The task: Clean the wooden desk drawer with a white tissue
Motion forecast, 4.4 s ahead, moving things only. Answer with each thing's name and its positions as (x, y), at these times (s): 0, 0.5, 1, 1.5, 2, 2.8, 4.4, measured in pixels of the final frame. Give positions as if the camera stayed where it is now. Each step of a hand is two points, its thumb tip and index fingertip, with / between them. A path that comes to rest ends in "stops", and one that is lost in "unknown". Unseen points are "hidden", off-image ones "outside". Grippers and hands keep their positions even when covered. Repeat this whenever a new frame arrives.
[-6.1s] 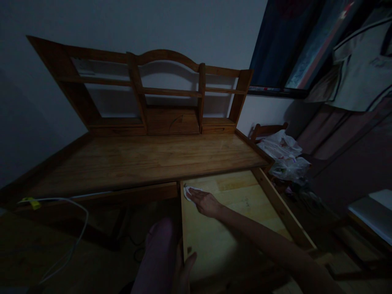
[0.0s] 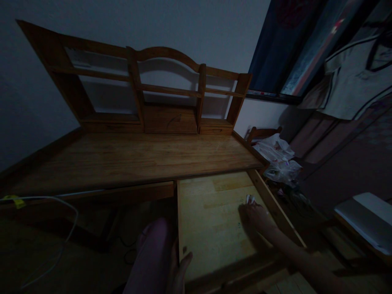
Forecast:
crumpled white tissue: (251, 201) (250, 185) (250, 179) (254, 187) (261, 198) (253, 201) (182, 186)
left hand: (189, 248)/(183, 234) (186, 246)/(184, 237) (187, 246)/(186, 239) (189, 248)/(185, 236) (189, 248)/(184, 235) (188, 249)/(182, 236) (188, 250)/(188, 241)
right hand: (253, 210)/(250, 207) (257, 195)/(244, 183) (255, 188)/(248, 183) (260, 196)/(258, 198) (267, 207)/(262, 208) (257, 210)/(249, 203) (181, 190)/(179, 181)

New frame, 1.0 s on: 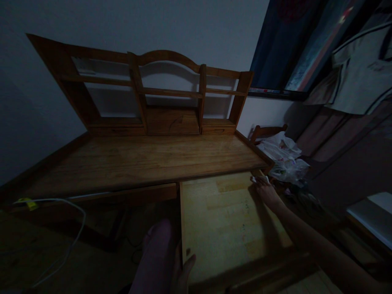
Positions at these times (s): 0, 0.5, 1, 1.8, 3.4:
crumpled white tissue: (254, 180) (259, 188) (266, 199) (258, 202) (185, 188)
right hand: (260, 189)/(253, 183) (266, 197)/(263, 199) (273, 209)/(267, 209) (262, 212)/(254, 204) (184, 192)/(181, 183)

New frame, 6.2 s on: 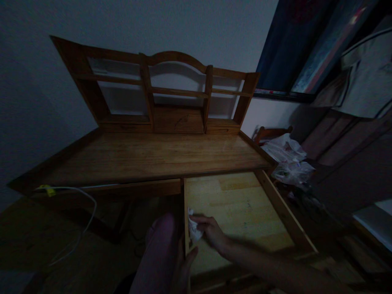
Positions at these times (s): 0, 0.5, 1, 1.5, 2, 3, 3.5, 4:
crumpled white tissue: (194, 226) (190, 202) (188, 185) (190, 199) (191, 213) (198, 219) (252, 190) (265, 197)

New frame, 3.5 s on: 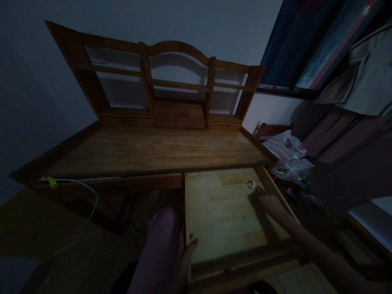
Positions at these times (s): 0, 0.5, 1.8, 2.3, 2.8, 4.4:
crumpled white tissue: (252, 185) (265, 192) (273, 204) (270, 208) (268, 212) (202, 209)
left hand: (196, 237)/(190, 228) (198, 236)/(190, 224) (197, 237)/(191, 223) (197, 237)/(190, 222) (197, 236)/(183, 216) (195, 233)/(194, 226)
right hand: (264, 199)/(252, 191) (271, 204)/(262, 196) (283, 216)/(275, 214) unknown

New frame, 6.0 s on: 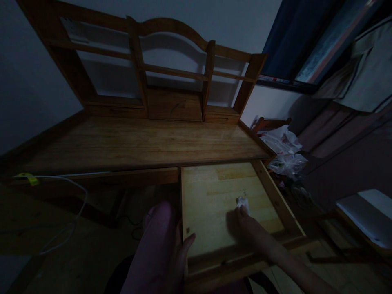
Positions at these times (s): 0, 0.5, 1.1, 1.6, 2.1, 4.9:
crumpled white tissue: (243, 203) (220, 194) (250, 179) (237, 179) (190, 188) hidden
right hand: (248, 225)/(235, 208) (229, 214)/(216, 199) (249, 192)/(245, 179) (238, 194)/(233, 179) (199, 211)/(185, 196) unknown

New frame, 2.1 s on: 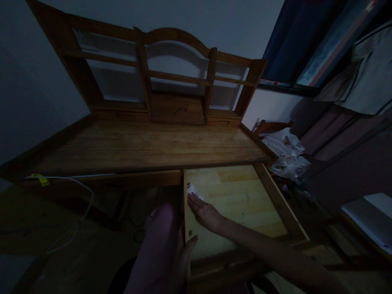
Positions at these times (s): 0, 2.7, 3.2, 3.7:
crumpled white tissue: (192, 190) hidden (198, 219) (204, 235)

